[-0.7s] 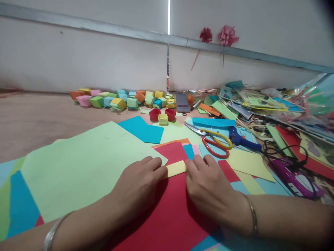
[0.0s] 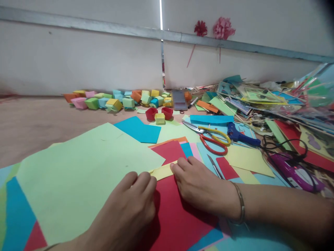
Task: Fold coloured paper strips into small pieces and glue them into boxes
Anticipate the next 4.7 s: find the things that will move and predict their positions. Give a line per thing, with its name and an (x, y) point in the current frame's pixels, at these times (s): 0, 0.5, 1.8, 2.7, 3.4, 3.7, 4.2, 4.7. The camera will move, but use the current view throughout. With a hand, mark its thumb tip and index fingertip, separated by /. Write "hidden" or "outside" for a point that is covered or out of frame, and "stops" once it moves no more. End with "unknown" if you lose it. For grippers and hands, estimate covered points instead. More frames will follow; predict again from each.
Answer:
yellow folded paper: (164, 172) (164, 172) (171, 164) (172, 166) (171, 163) (171, 161) (165, 154) (165, 166)
left hand: (143, 196)/(143, 206) (141, 193)/(145, 200) (159, 165)/(160, 176) unknown
right hand: (178, 179)/(180, 183) (178, 181)/(181, 184) (173, 159)/(176, 165) (177, 167)/(172, 169) (173, 164)/(176, 170) (177, 154)/(179, 163) (176, 150)/(177, 160) (174, 156)/(172, 159)

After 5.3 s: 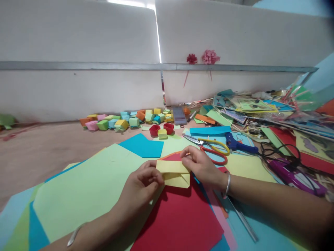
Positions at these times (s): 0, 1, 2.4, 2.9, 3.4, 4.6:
yellow folded paper: (174, 174) (170, 166) (169, 166) (168, 165) (168, 170) (170, 165)
left hand: (165, 180)/(161, 186) (166, 176)/(166, 156) (163, 177)/(163, 174) (161, 178)/(165, 182) (151, 178)/(163, 168) (155, 177)/(163, 178)
right hand: (181, 160)/(181, 160) (183, 163)/(180, 151) (185, 162)/(186, 165) (177, 172)/(178, 173) (180, 176)/(182, 179) (184, 171)/(184, 171)

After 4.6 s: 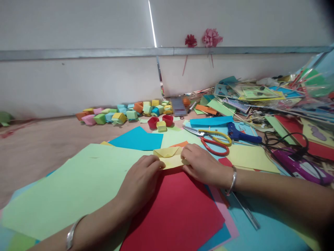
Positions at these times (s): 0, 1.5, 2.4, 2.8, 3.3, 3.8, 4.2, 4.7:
left hand: (154, 169)/(163, 170) (155, 167)/(158, 175) (161, 161)/(168, 160) (149, 155)/(154, 160) (169, 176)/(159, 176) (158, 161)/(160, 164) (156, 164)/(157, 166) (160, 165)/(169, 168)
right hand: (184, 163)/(184, 163) (195, 158)/(193, 162) (185, 168)/(182, 170) (185, 169)/(186, 174) (184, 168)/(186, 174) (179, 160)/(182, 162) (178, 159)/(183, 155) (180, 153)/(183, 155)

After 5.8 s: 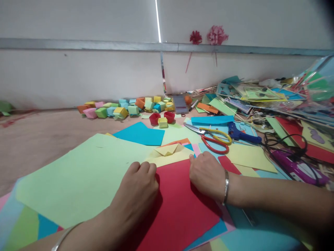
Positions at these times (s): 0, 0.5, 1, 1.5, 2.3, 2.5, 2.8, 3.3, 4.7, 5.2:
yellow folded paper: (169, 155) (169, 152) (174, 166) (173, 169) (175, 173) (176, 173) (175, 174) (172, 169) (176, 166) (176, 166)
left hand: (144, 178)/(146, 187) (156, 169)/(161, 169) (166, 167)/(168, 175) (169, 169)/(167, 180) (161, 178)/(161, 189) (158, 177)/(162, 183) (162, 174)/(161, 180) (166, 168)/(166, 171) (175, 195)/(163, 197) (174, 198)/(159, 195)
right hand: (194, 166)/(193, 169) (192, 169)/(193, 175) (182, 152)/(183, 157) (179, 165)/(182, 170) (182, 174)/(188, 180) (182, 175)/(189, 181) (180, 176)/(185, 180) (183, 173)/(181, 177) (203, 189)/(210, 197) (203, 180)/(207, 190)

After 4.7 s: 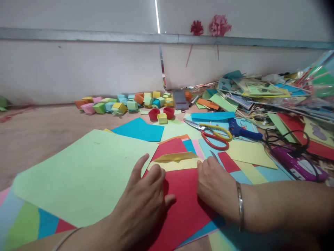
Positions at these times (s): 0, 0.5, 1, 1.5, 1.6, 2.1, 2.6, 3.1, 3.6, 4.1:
yellow folded paper: (175, 162) (176, 162) (170, 161) (171, 146) (170, 151) (173, 168) (171, 170) (171, 167) (169, 181) (168, 182)
left hand: (174, 190)/(162, 192) (173, 193)/(159, 190) (171, 190)/(158, 190) (178, 185)/(180, 184) (179, 176)/(182, 163) (176, 171)/(181, 160) (178, 171)/(182, 153) (175, 168)/(175, 151) (172, 161)/(170, 159) (167, 163)/(166, 166)
right hand: (202, 184)/(209, 192) (202, 176)/(206, 185) (180, 167)/(186, 160) (181, 159)/(184, 165) (179, 163)/(181, 169) (178, 168)/(173, 169) (182, 160)/(179, 163) (183, 158)/(180, 158) (174, 164)/(173, 167) (174, 165)/(173, 170)

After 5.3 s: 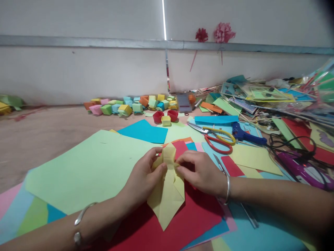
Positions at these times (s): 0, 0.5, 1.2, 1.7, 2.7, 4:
yellow folded paper: (168, 186) (172, 192) (179, 187) (185, 178) (186, 188) (181, 197)
left hand: (170, 163)/(169, 154) (172, 171)/(176, 167) (175, 164)/(170, 162) (180, 171)/(175, 166) (179, 170)/(174, 167) (176, 162)/(176, 169)
right hand: (179, 167)/(179, 171) (181, 169)/(179, 166) (183, 163)/(183, 165) (186, 159)/(185, 159) (183, 169)/(176, 171) (182, 164)/(188, 169)

